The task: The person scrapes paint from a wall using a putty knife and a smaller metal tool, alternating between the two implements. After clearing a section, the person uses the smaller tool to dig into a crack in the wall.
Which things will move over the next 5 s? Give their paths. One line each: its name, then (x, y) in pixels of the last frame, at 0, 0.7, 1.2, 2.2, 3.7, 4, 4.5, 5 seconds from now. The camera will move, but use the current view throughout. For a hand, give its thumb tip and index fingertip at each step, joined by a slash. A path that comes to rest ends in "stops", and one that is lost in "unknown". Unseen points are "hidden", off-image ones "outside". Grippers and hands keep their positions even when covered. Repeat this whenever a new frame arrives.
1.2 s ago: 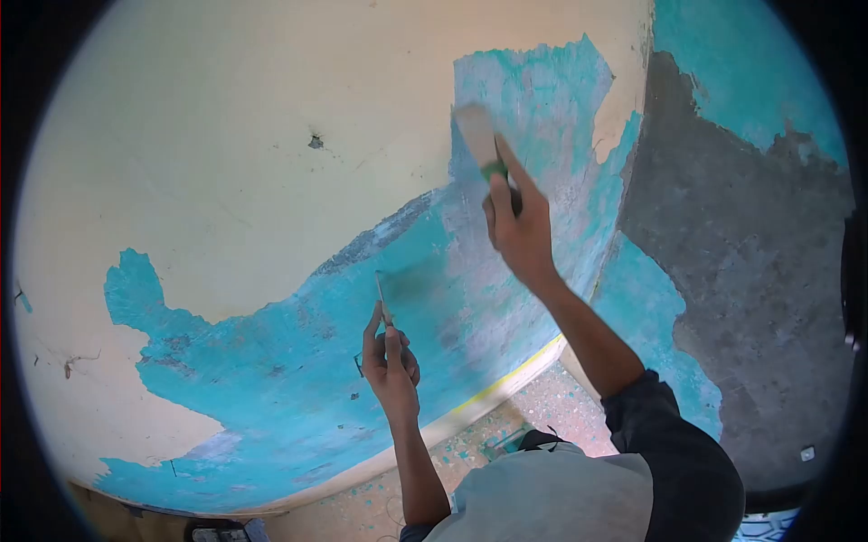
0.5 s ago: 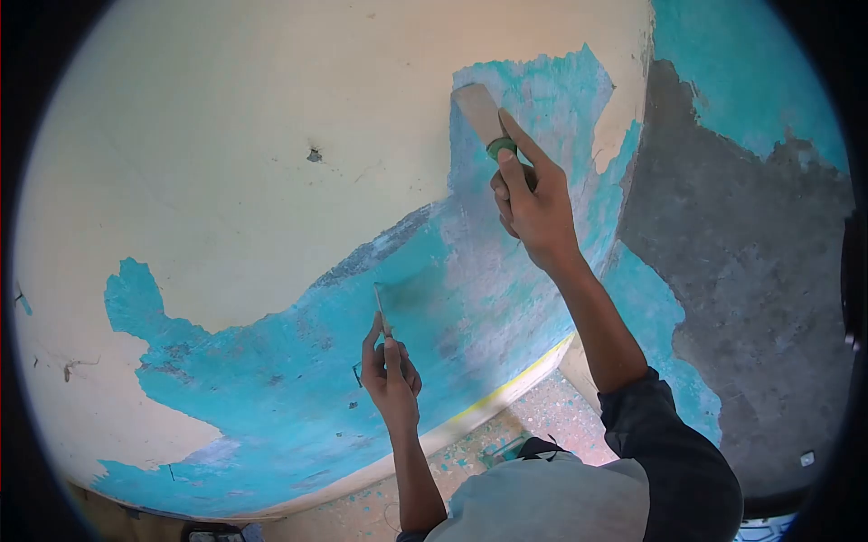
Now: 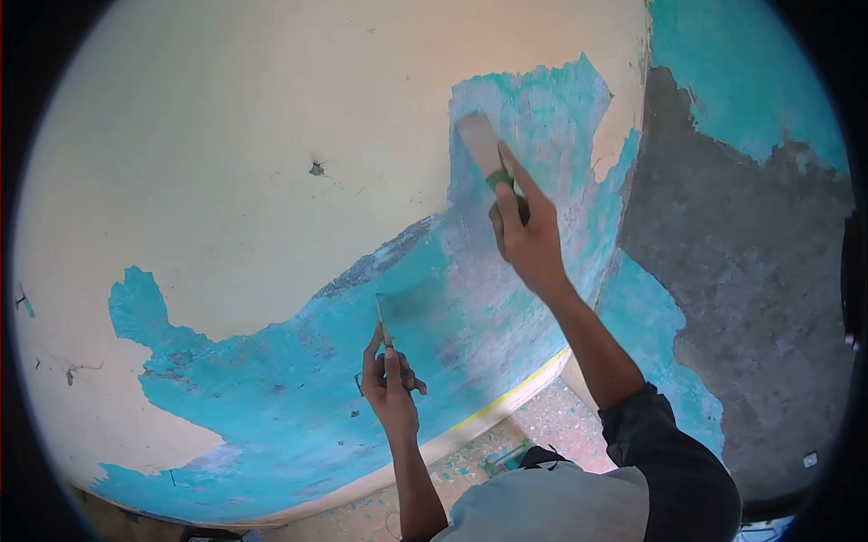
wide putty knife with green and black handle: (495, 171) (495, 142) (494, 176) (490, 177) (484, 235) (482, 255) (497, 307) (564, 359)
small thin metal scraper: (387, 336) (386, 336) (387, 336) (385, 336) hidden (385, 336) (399, 346) (447, 402)
right hand: (500, 193)/(499, 156) (498, 161)/(499, 131) (497, 195)/(499, 157) (491, 194)/(494, 157) (487, 251)/(491, 214) (483, 269)/(490, 233) (500, 318)/(503, 288) (562, 367)/(567, 353)

